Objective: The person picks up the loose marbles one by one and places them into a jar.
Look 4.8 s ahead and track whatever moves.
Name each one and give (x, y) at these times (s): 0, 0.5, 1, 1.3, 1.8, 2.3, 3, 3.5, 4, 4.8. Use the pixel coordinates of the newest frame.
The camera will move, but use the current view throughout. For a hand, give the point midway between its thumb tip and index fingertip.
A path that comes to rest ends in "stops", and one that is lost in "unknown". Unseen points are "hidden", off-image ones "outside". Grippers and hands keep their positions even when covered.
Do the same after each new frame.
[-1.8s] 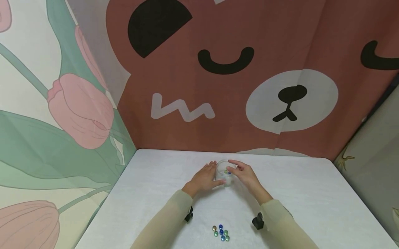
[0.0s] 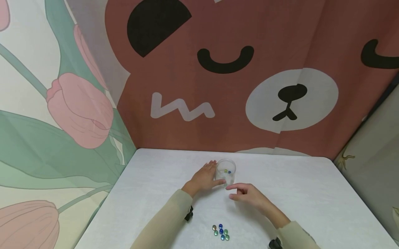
right hand: (230, 193) (227, 208) (226, 219) (226, 222) (225, 224) (225, 225) (224, 226) (223, 227) (223, 227) (223, 221)

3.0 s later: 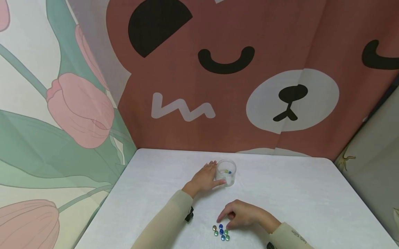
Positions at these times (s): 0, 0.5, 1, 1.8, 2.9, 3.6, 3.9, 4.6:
dark blue glass marble: (221, 226) (221, 226) (221, 226) (220, 219) (221, 204) (222, 197) (223, 195) (224, 189)
right hand: (224, 226) (224, 228) (223, 228) (223, 221) (223, 206) (224, 198) (225, 196) (226, 190)

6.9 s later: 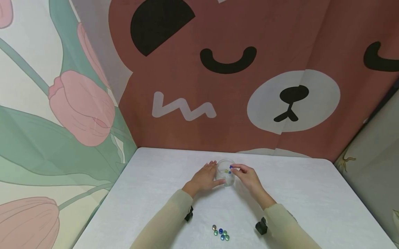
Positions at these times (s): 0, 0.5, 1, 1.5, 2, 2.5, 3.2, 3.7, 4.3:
right hand: (233, 168) (232, 167) (233, 166) (235, 170) (235, 177) (237, 184) (233, 202) (229, 220) (229, 233)

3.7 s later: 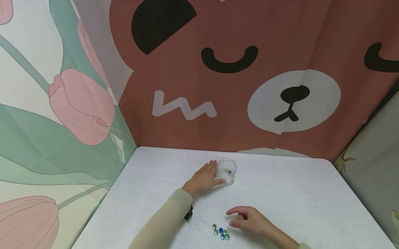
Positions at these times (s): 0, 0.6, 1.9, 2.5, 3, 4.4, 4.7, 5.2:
green glass marble: (225, 232) (225, 232) (225, 232) (224, 233) (224, 234) (223, 225) (224, 219) (227, 205)
right hand: (230, 219) (229, 232) (227, 236) (225, 237) (224, 237) (225, 228) (226, 222) (228, 207)

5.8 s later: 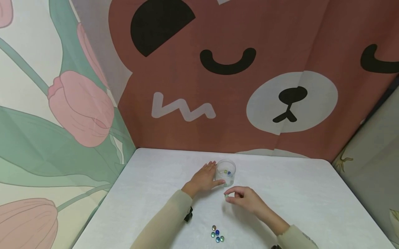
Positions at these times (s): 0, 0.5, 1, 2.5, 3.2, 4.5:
green glass marble: (226, 196) (226, 188) (226, 182) (228, 171) (229, 167) hidden
right hand: (227, 197) (227, 190) (227, 183) (229, 170) (230, 166) (231, 170)

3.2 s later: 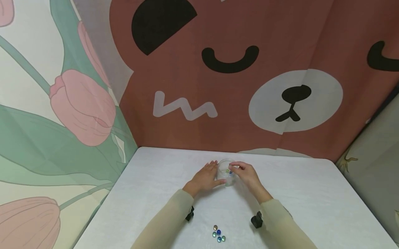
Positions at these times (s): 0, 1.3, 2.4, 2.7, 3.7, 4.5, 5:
right hand: (232, 166) (233, 170) (226, 196) (227, 204) (226, 231) (222, 238) (223, 237)

